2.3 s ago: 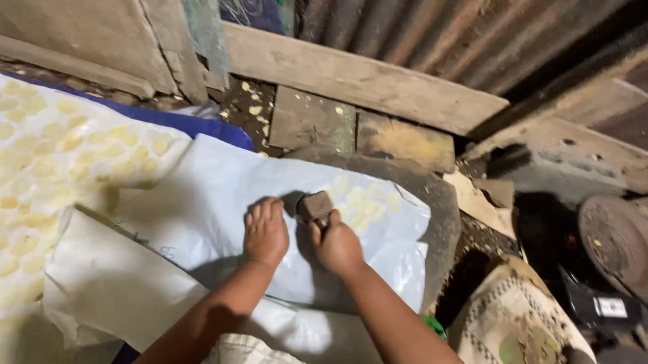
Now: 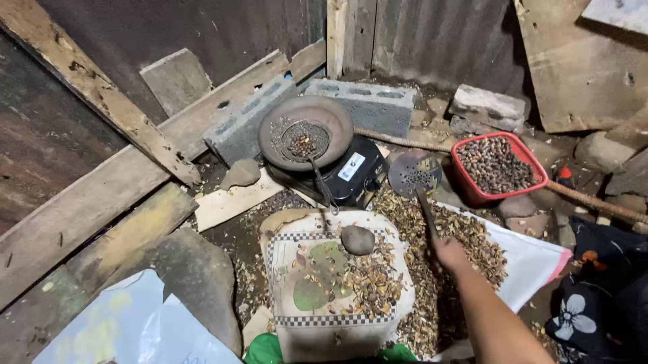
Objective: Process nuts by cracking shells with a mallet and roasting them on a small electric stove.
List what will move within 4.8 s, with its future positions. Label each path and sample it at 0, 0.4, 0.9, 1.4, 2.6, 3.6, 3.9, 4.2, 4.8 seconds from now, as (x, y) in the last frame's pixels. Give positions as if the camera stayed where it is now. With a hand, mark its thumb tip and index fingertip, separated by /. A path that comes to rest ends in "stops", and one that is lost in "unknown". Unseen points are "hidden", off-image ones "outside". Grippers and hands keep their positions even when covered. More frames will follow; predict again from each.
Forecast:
perforated metal skimmer with wooden handle: (419, 188) (426, 116) (339, 134) (339, 132) (555, 167) (516, 180) (520, 182) (523, 180) (525, 170)
long-handled wire strainer: (309, 156) (309, 156) (296, 142) (280, 143) (302, 155) stops
left hand: (241, 324)/(260, 315) (330, 188)/(342, 199) (293, 195)/(306, 201) (276, 194)/(287, 200) (322, 342)/(304, 298) (299, 323)/(298, 301) (302, 328)/(301, 302) (308, 339)/(301, 299) (290, 253)/(315, 263)
right hand: (429, 242)/(439, 245) (433, 202)/(436, 199) (365, 165)/(358, 158) (366, 168)/(363, 161) (527, 236)/(540, 222) (522, 225)/(514, 223) (532, 228)/(522, 222) (533, 230)/(523, 221) (545, 222)/(535, 216)

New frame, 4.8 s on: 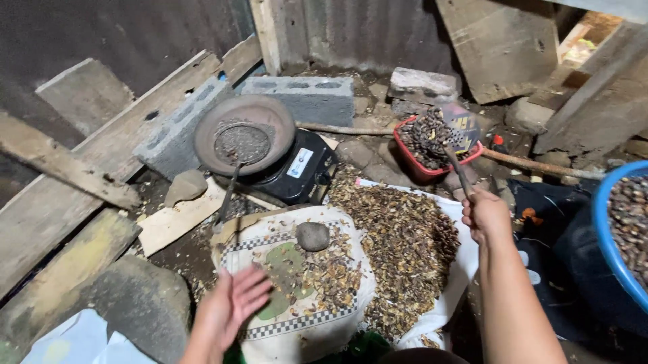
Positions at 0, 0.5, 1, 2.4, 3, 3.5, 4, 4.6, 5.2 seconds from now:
perforated metal skimmer with wooden handle: (451, 147) (350, 124) (296, 119) (255, 139) (418, 106) (446, 134) stops
long-handled wire strainer: (239, 163) (239, 165) (237, 163) (211, 130) (238, 159) stops
left hand: (226, 269)/(258, 273) (236, 216)/(265, 227) (202, 207)/(222, 212) (144, 193)/(176, 197) (201, 209)/(222, 212) (185, 226)/(230, 234) (278, 328)/(257, 304) (262, 329)/(263, 316) (275, 347)/(265, 319)
right hand: (474, 193)/(465, 188) (390, 167)/(387, 159) (329, 151)/(328, 147) (297, 170)/(292, 159) (408, 168)/(417, 160) (407, 182)/(407, 180) (397, 186)/(397, 185) (419, 140)/(424, 125) (353, 175)/(350, 173)

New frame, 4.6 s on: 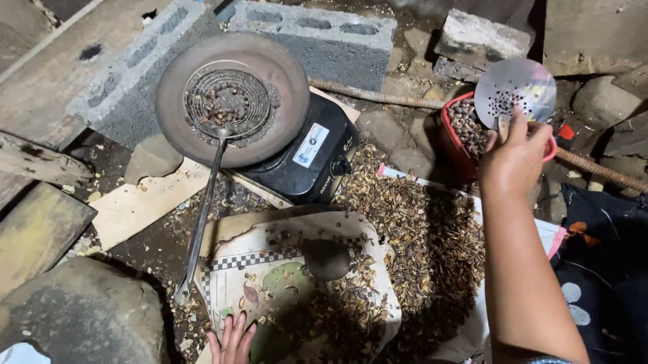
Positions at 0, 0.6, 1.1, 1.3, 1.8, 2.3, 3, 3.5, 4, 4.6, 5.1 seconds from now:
long-handled wire strainer: (224, 132) (224, 132) (224, 132) (224, 132) (224, 132) (224, 132) (224, 132) (223, 136) (249, 121) (256, 137) (270, 126)
round grey pounding stone: (327, 259) (327, 259) (327, 259) (327, 259) (327, 259) (327, 259) (362, 271) (335, 313) (308, 356) stops
left hand: (252, 337)/(254, 325) (268, 361)/(257, 331) (272, 360)/(261, 330) (272, 359)/(259, 324) outside/(225, 346) outside/(235, 357) outside/(273, 342) outside/(294, 349) (266, 350)/(255, 325) (266, 355)/(262, 329) (230, 322)/(180, 297)
right hand: (490, 136)/(505, 115) (371, 154)/(368, 151) (367, 153)/(367, 145) (406, 147)/(407, 144) (251, 344)/(245, 304) (361, 296)/(362, 276) (351, 269)/(347, 260) (180, 240)/(193, 234) (297, 196)/(289, 181) (313, 202)/(303, 183) (267, 127)/(280, 125)

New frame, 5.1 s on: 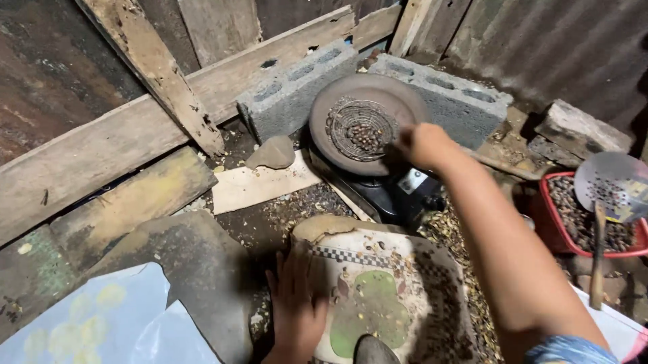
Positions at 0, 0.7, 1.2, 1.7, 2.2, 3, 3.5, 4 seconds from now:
round grey pounding stone: (376, 352) (377, 355) (378, 357) (425, 311) (379, 288) (377, 287) (369, 281) (365, 301)
handful of nuts: hidden hidden (331, 296) (346, 297) (353, 301) (349, 305) (342, 301) hidden
left hand: (330, 293)/(306, 254) (307, 268)/(289, 236) (332, 276)/(339, 286) (354, 306)/(356, 299) (364, 311)/(361, 295) (359, 308)/(358, 298) (346, 309)/(347, 301) (346, 314)/(347, 296)
right hand: (399, 145)/(406, 147) (363, 134)/(367, 130) (369, 362)/(365, 331) (418, 340)/(415, 304) (381, 322)/(375, 292) (380, 318)/(375, 290) (376, 315)/(369, 291) (373, 329)/(364, 302)

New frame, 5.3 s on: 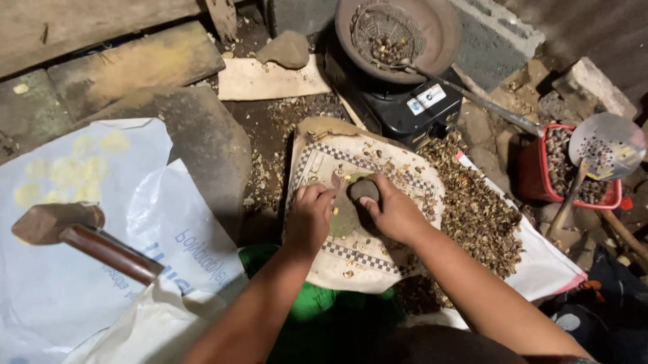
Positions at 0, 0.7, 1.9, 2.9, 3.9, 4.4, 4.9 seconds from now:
round grey pounding stone: (363, 191) (361, 207) (337, 197) (345, 186) (344, 183) (342, 193) (384, 219)
left hand: (332, 206)/(336, 198) (341, 204)/(339, 200) (327, 206)/(327, 192) (315, 207)/(319, 198) (327, 211)/(323, 182) (326, 230)/(321, 201) (266, 270)/(264, 244)
right hand: (364, 206)/(365, 183) (365, 222)/(362, 199) (343, 206)/(343, 183) (347, 200)/(348, 175) (346, 198)/(351, 179) (349, 206)/(345, 182) (376, 244)/(373, 206)

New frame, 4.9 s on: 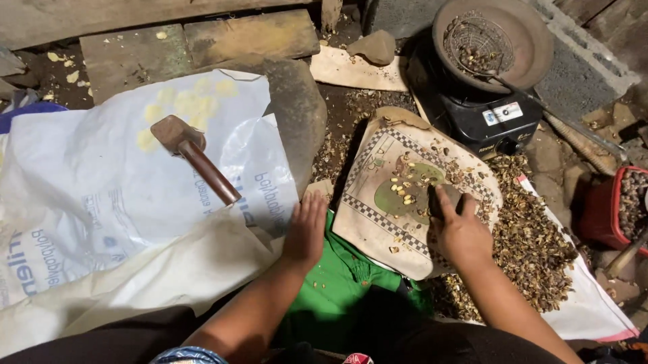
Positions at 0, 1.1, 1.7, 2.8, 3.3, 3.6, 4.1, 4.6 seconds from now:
mallet with brown handle: (189, 151) (189, 151) (189, 151) (189, 151) (189, 151) (189, 151) (189, 151) (224, 146)
round grey pounding stone: (446, 199) (449, 201) (455, 202) hidden (459, 204) stops
green cloth: (339, 285) (338, 279) (334, 278) (345, 272) stops
handful of nuts: (402, 190) (402, 190) (402, 190) (402, 186) (394, 178) (389, 192) (228, 68) (132, 118)
left hand: (320, 225)/(326, 201) (324, 199)/(320, 204) (315, 241)/(311, 246) (394, 194)/(398, 178) (391, 183)/(389, 182) (386, 188)/(391, 192) (241, 51)/(260, 43) (154, 128)/(154, 119)
right hand: (433, 219)/(438, 184) (442, 220)/(442, 182) (445, 218)/(451, 185) (413, 175)/(415, 170) (402, 194)/(399, 186) (407, 191)/(407, 183) (317, 153)/(309, 142) (226, 166)/(240, 157)

